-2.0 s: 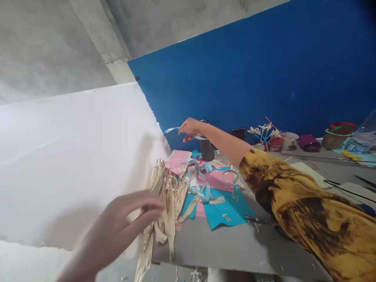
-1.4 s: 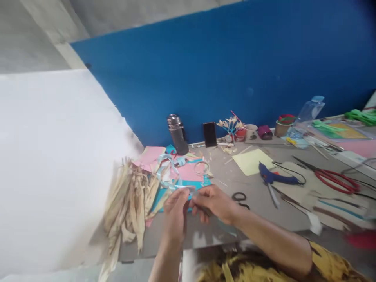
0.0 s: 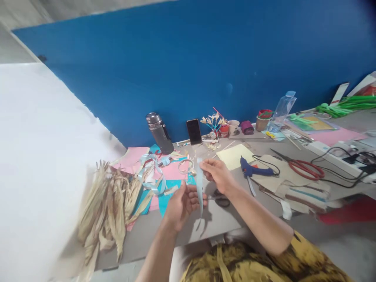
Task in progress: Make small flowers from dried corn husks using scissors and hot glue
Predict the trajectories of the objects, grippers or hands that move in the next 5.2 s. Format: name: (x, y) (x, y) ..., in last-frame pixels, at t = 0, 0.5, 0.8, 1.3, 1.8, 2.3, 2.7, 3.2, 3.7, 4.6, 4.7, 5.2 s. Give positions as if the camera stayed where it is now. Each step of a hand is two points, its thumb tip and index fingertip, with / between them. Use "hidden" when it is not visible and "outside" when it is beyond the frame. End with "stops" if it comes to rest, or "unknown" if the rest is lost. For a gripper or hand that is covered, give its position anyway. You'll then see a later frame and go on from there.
light blue ribbon strip: (200, 188) (212, 190) (212, 192) (202, 210) (199, 213) (205, 205) (202, 204) (197, 201) (198, 207) (199, 213) (199, 213) (207, 196)
corn husk flower on a thin stick: (193, 172) (193, 172) (193, 172) (193, 172) (193, 176) (184, 168) (178, 165) (177, 165) (181, 168) (200, 169) (201, 169) (206, 161)
left hand: (188, 179)/(199, 191) (211, 211)/(204, 212) (186, 200)/(183, 196) (194, 180)/(190, 182) (192, 185)/(187, 187) (195, 182)/(193, 180) (190, 179)/(190, 180) (186, 179)/(185, 179) (188, 179)/(185, 183) (203, 184)/(199, 190) (203, 184)/(200, 190) (204, 182)/(207, 186)
right hand: (199, 162)/(204, 169) (219, 158)/(223, 164) (212, 168)/(215, 175) (215, 163)/(214, 167) (212, 175)/(211, 178) (202, 188)/(202, 192) (199, 190)/(201, 193) (200, 191)/(200, 194) (199, 195)/(199, 198) (200, 180)/(202, 183) (201, 181)/(202, 184) (205, 171)/(207, 176)

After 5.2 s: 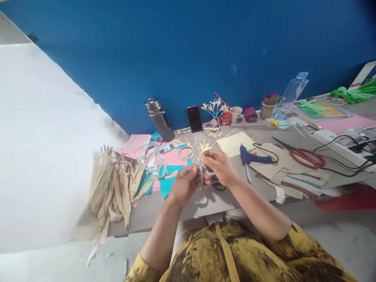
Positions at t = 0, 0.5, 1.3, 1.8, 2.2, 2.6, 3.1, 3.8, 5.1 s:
light blue ribbon strip: (201, 180) (203, 183) (202, 167) (203, 175) (201, 178) (201, 175) (203, 176) (210, 178) (206, 179)
corn husk flower on a thin stick: (203, 148) (212, 141) (215, 140) (212, 143) (208, 147) (210, 147) (206, 147) (210, 151) (204, 149)
left hand: (199, 167)/(203, 172) (207, 173)/(208, 174) (203, 172)/(204, 173) (204, 179)/(207, 181) (210, 166)/(202, 159) (203, 160)/(201, 165) (204, 161)/(201, 163) (205, 171)/(200, 170) (201, 164)/(197, 161)
right hand: (200, 157)/(203, 162) (207, 149)/(211, 154) (210, 149)/(212, 155) (209, 153)/(210, 156) (206, 156)/(206, 159) (207, 156)/(208, 161) (204, 155)/(202, 160) (206, 157)/(209, 162) (201, 159)/(200, 159)

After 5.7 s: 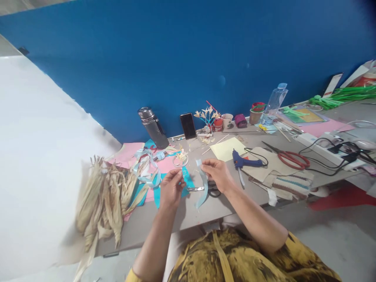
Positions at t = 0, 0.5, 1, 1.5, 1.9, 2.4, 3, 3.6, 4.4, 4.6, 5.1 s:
light blue ribbon strip: (205, 186) (205, 190) (205, 193) (213, 197) (224, 195) (220, 182) (202, 173) (157, 163) (241, 158) (240, 160) (228, 167)
corn husk flower on a thin stick: (182, 159) (180, 161) (184, 154) (211, 142) (223, 144) (224, 150) stops
blue hot glue gun: (244, 162) (244, 162) (244, 162) (244, 162) (244, 162) (244, 162) (244, 162) (242, 160) (242, 158) (249, 154) (270, 144)
left hand: (185, 172)/(181, 172) (181, 172)/(179, 170) (183, 166)/(180, 166) (200, 154)/(201, 153) (212, 150)/(213, 149) (220, 166)/(217, 167) (197, 160)/(192, 160) (164, 161)/(157, 161) (235, 161)/(237, 162) (237, 163)/(238, 163) (229, 156)/(227, 156)
right hand: (200, 167)/(200, 167) (201, 171)/(202, 172) (201, 171)/(203, 173) (209, 177)/(210, 180) (220, 176)/(220, 178) (222, 160)/(223, 164) (231, 165)/(226, 166) (247, 164)/(243, 161) (249, 161)/(245, 158) (255, 158)/(251, 155) (267, 153)/(263, 153)

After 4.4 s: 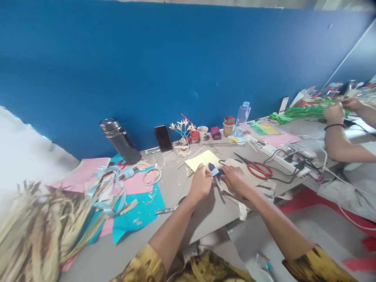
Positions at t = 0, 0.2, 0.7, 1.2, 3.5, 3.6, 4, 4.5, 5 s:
light blue ribbon strip: (214, 172) (214, 174) (201, 183) (196, 189) (197, 194) (197, 193) (197, 193) (191, 195) (178, 203)
blue hot glue gun: (217, 171) (222, 167) (238, 158) (222, 174) (221, 174) (221, 175) (222, 180) (230, 166) (223, 172)
left hand: (209, 176)/(210, 176) (212, 178)/(212, 178) (202, 171)/(200, 171) (199, 180)/(197, 181) (200, 182)/(203, 173) (200, 182)/(203, 173) (198, 180)/(201, 172) (194, 178)/(191, 170) (185, 186)/(179, 176)
right hand: (223, 174)/(219, 171) (228, 171)/(224, 168) (236, 167)/(233, 166) (221, 183)/(221, 182) (218, 180)/(226, 183) (219, 182)/(227, 186) (218, 186)/(226, 188) (229, 171)/(233, 172) (232, 176)/(222, 167)

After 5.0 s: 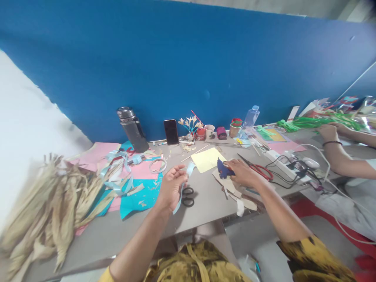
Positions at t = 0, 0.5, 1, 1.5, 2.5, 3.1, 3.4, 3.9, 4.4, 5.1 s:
light blue ribbon strip: (182, 190) (191, 190) (203, 195) (198, 192) (193, 188) (193, 189) (191, 195) (196, 194) (197, 194) (193, 197)
left hand: (190, 176)/(185, 167) (194, 177)/(188, 171) (188, 179)/(186, 180) (191, 172)/(186, 174) (188, 172)/(186, 166) (189, 175)/(188, 170) (189, 177)/(189, 170) (188, 177)/(188, 166) (190, 180)/(190, 171) (187, 178)/(191, 171)
right hand: (233, 175)/(225, 165) (197, 174)/(197, 177) (206, 175)/(208, 180) (197, 170)/(197, 171) (191, 170)/(194, 173) (191, 172)/(192, 174) (191, 173)/(192, 173) (192, 175)/(192, 176) (191, 175)/(191, 175) (189, 171)/(191, 178)

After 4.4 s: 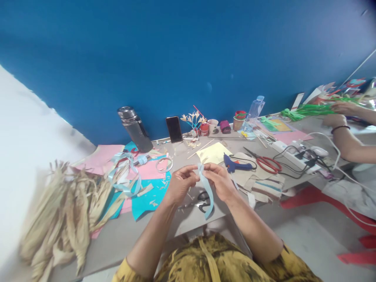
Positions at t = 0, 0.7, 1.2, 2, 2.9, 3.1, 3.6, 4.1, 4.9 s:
light blue ribbon strip: (209, 191) (205, 194) (202, 192) (204, 200) (210, 194) (210, 193) (207, 192) (201, 192) (199, 198)
corn husk flower on a thin stick: (201, 157) (201, 158) (202, 156) (203, 159) (206, 161) (207, 161) (206, 161) (206, 160) (191, 152)
left hand: (200, 177)/(199, 169) (197, 176)/(200, 168) (197, 175)/(198, 168) (200, 178)/(198, 182) (201, 179)/(200, 183) (201, 180)/(200, 183) (199, 178)/(199, 182) (203, 173)/(204, 175) (194, 169)/(191, 171)
right hand: (202, 172)/(201, 172) (200, 169)/(202, 175) (203, 167)/(203, 174) (203, 168)/(204, 175) (206, 171)/(208, 178) (204, 171)/(205, 177) (202, 171)/(203, 173) (204, 170)/(203, 173) (193, 182)/(196, 183)

